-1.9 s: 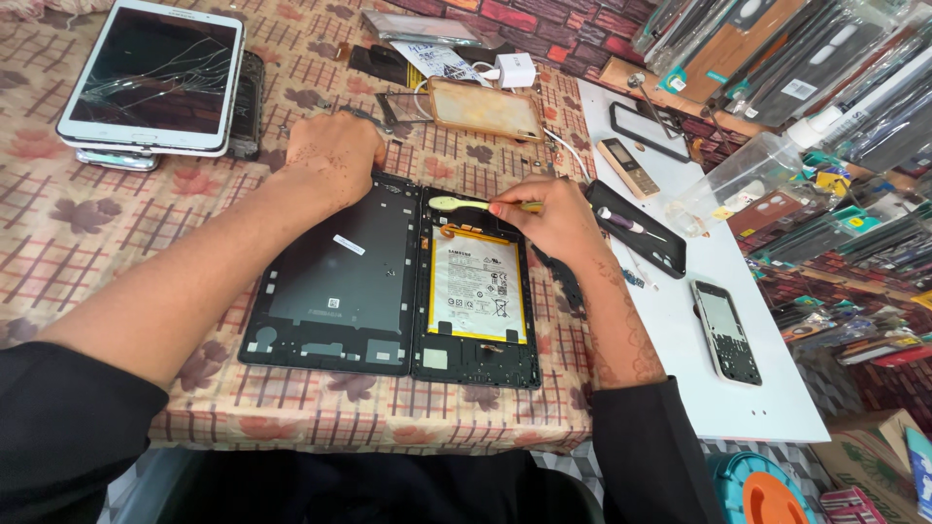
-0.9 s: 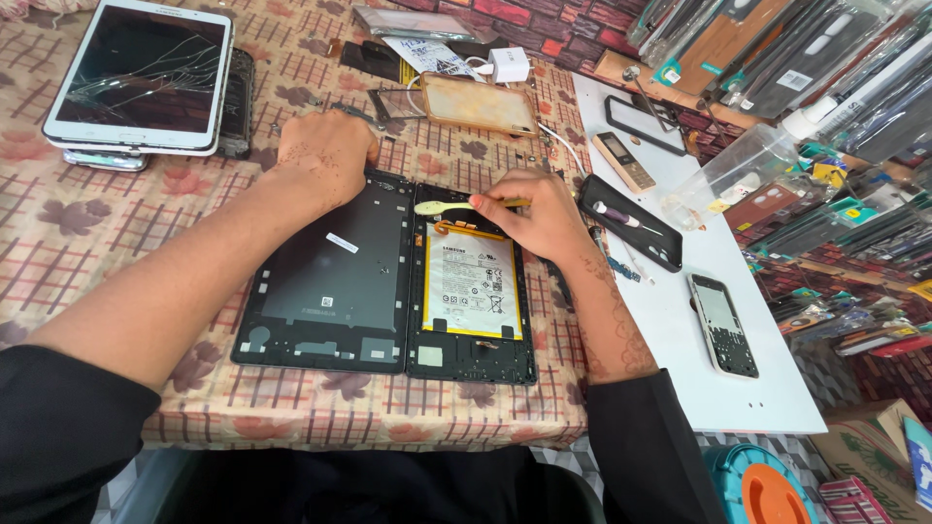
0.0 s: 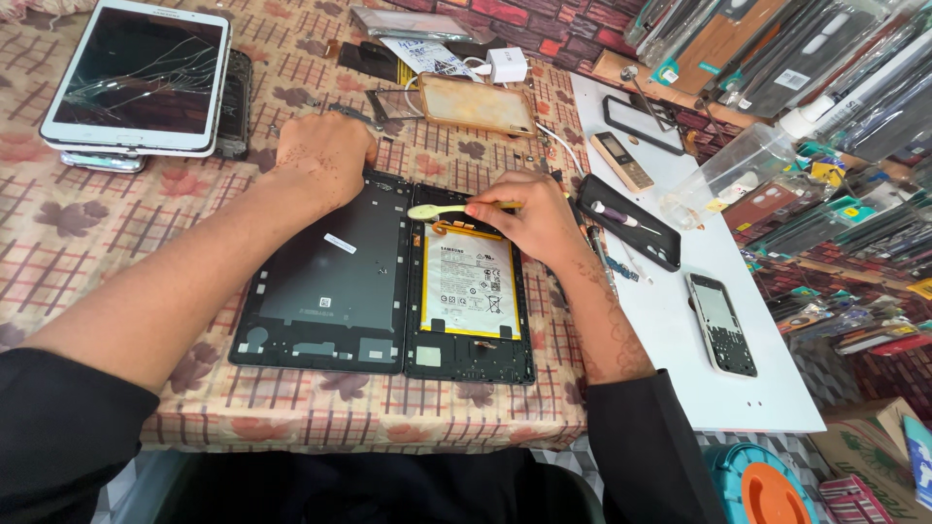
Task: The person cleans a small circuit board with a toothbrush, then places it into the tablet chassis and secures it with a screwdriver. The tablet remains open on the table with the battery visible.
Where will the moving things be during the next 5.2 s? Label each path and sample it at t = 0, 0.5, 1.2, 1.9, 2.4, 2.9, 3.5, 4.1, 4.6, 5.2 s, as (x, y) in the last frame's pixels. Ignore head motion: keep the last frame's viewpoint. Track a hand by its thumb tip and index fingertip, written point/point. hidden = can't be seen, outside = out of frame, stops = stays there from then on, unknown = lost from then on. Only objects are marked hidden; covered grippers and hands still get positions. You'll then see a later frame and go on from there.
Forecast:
yellow toothbrush: (479, 207) (512, 209) (508, 210) (524, 220) (495, 216) (502, 212) (489, 189) (600, 173) (599, 200) hidden
left hand: (344, 172)/(367, 167) (345, 172)/(367, 166) (346, 175)/(365, 167) (345, 175)/(360, 170) (355, 182)/(377, 169) (356, 182)/(377, 171) (404, 134)/(416, 143) (427, 147)/(426, 134) (423, 147)/(424, 146) (441, 162)/(429, 154)
right hand: (473, 215)/(479, 204) (501, 219)/(503, 210) (498, 218)/(505, 210) (526, 225)/(529, 222) (487, 221)/(498, 212) (489, 219)/(499, 209) (480, 192)/(497, 188) (609, 176)/(616, 174) (593, 183)/(599, 174) (535, 224)/(554, 194)

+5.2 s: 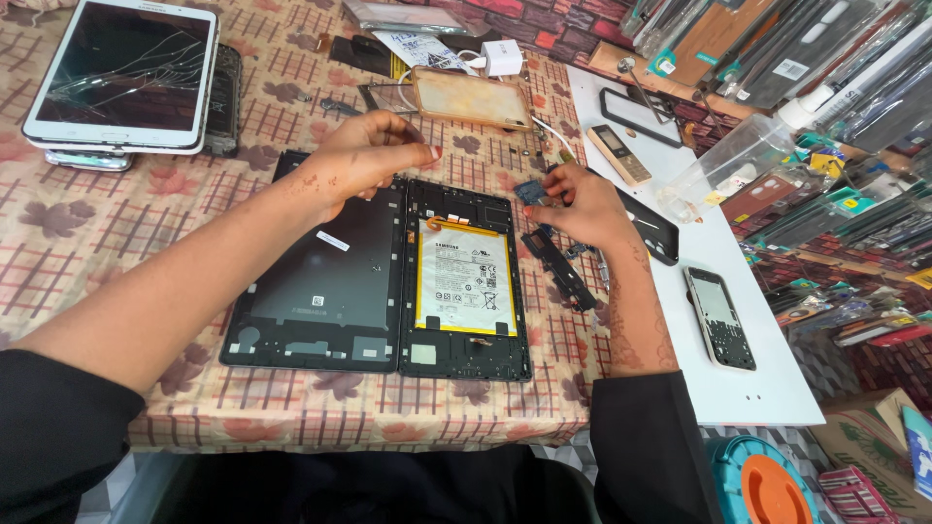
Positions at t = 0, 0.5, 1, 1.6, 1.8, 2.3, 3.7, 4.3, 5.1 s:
blue circuit board: (536, 198) (556, 207) (546, 147) (461, 192) (463, 194) (460, 194) (460, 196) (461, 200) (461, 205)
small black and silver module: hidden hidden hidden (390, 160) (391, 165) (397, 171) (396, 174) (396, 178) (401, 187)
left hand: (432, 156)/(421, 147) (425, 154)/(422, 149) (411, 138)/(427, 162) (406, 167)/(409, 161) (408, 174)/(412, 167) (410, 184)/(416, 166) (409, 188)/(414, 167) (412, 192)/(416, 172) (415, 199)/(421, 185)
right hand: (529, 218)/(548, 188) (555, 175)/(563, 152) (582, 162)/(588, 124) (502, 196)/(502, 192) (500, 203)/(509, 187) (494, 207)/(497, 179) (495, 215)/(496, 186) (495, 219)/(497, 193) (505, 213)/(502, 196)

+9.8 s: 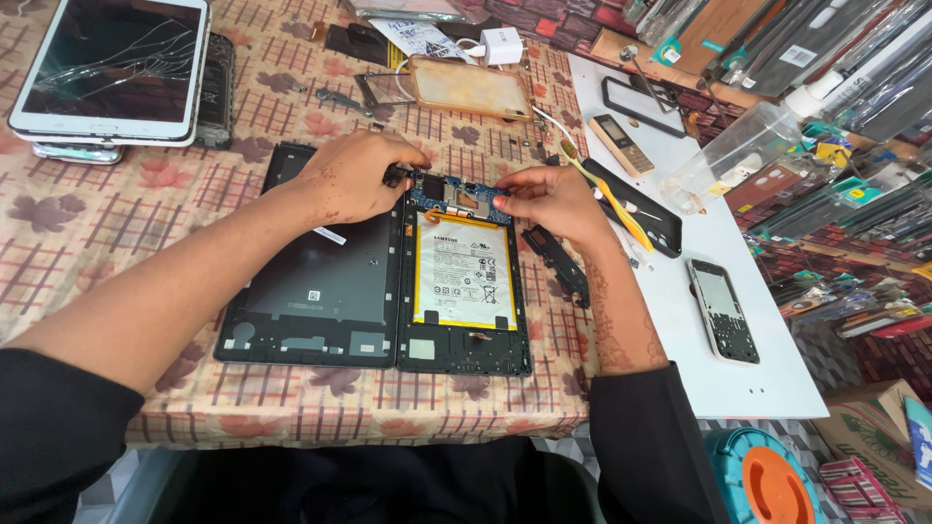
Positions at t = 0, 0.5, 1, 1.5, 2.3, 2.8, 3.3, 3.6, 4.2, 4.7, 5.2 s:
left hand: (406, 184)/(423, 167) (415, 198)/(426, 176) (406, 193)/(426, 187) (393, 198)/(428, 195) (402, 208)/(444, 203) (401, 214)/(446, 208) (413, 219)/(437, 220) (426, 220)/(436, 221) (407, 214)/(447, 210) (409, 214)/(452, 211) (419, 213)/(455, 213)
right hand: (499, 205)/(502, 190) (519, 194)/(503, 187) (514, 188)/(506, 175) (485, 192)/(484, 176) (466, 213)/(463, 200) (467, 215)/(463, 201) (468, 213)/(466, 202) (467, 214)/(464, 201) (472, 206)/(466, 194) (469, 212)/(465, 195) (469, 214)/(465, 196)

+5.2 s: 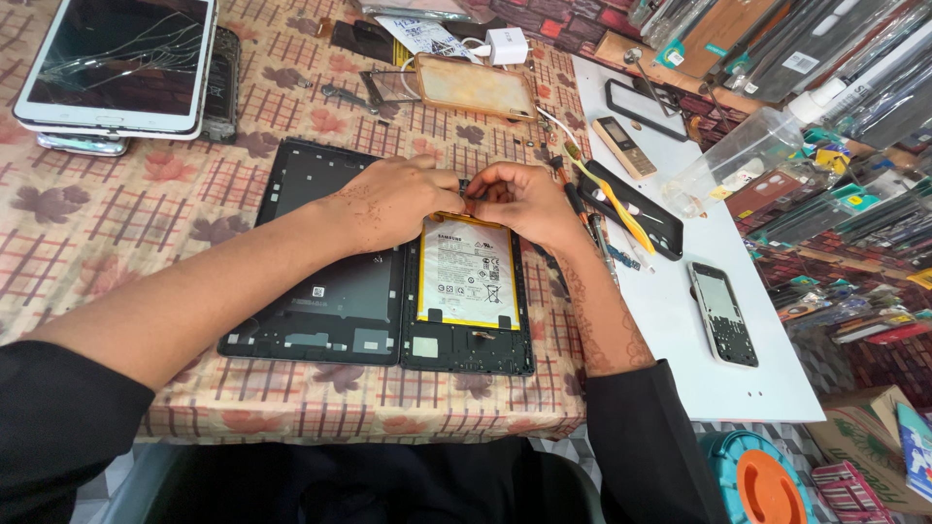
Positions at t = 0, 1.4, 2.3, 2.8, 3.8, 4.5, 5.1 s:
blue circuit board: (463, 191) (444, 194) (462, 197) (450, 194) (438, 195) (446, 199) (428, 201)
left hand: (423, 212)/(459, 212) (423, 168)/(431, 149) (415, 166)/(428, 155) (416, 164)/(423, 150) (416, 162)/(422, 149) (443, 164)/(434, 148) (426, 140)/(431, 125)
right hand: (473, 214)/(469, 195) (465, 220)/(449, 200) (503, 187)/(483, 151) (468, 184)/(460, 171) (447, 176)/(467, 175) (459, 180)/(460, 166) (429, 186)/(430, 173)

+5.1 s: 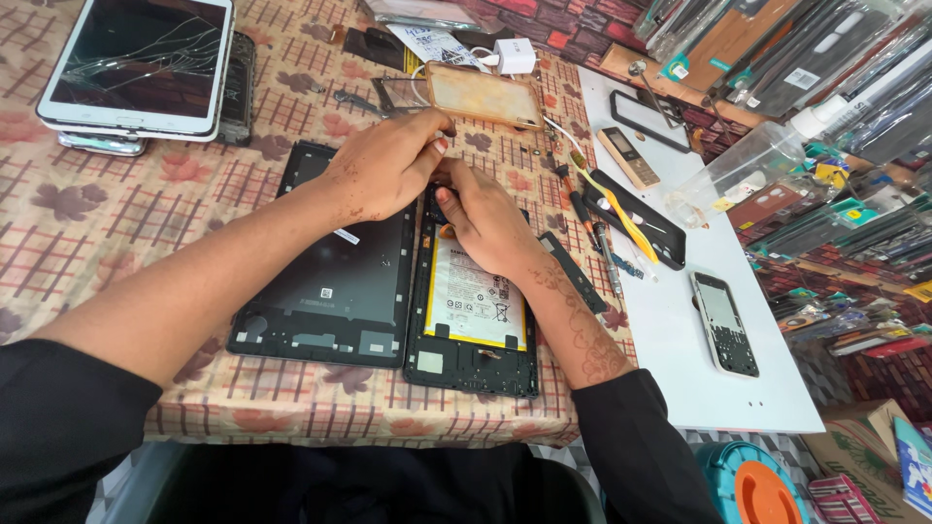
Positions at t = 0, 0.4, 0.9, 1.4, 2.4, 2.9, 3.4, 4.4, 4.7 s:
blue circuit board: (437, 204) (452, 204) (473, 204) (496, 204) (491, 153) stops
tablet chassis with battery: (476, 290) (482, 294) (530, 272) (496, 287) (518, 267) stops
left hand: (437, 143)/(442, 129) (433, 147)/(439, 122) (473, 217)/(499, 142) (436, 203)/(448, 198) (455, 186)/(468, 171) (448, 184)/(450, 172) stops
right hand: (438, 188)/(439, 176) (434, 185)/(456, 175) (568, 153)/(534, 143) (510, 171)/(525, 162) (516, 192)/(507, 164) (505, 196)/(505, 182) (509, 206)/(513, 181) (515, 196)/(510, 179) (515, 196)/(511, 183)

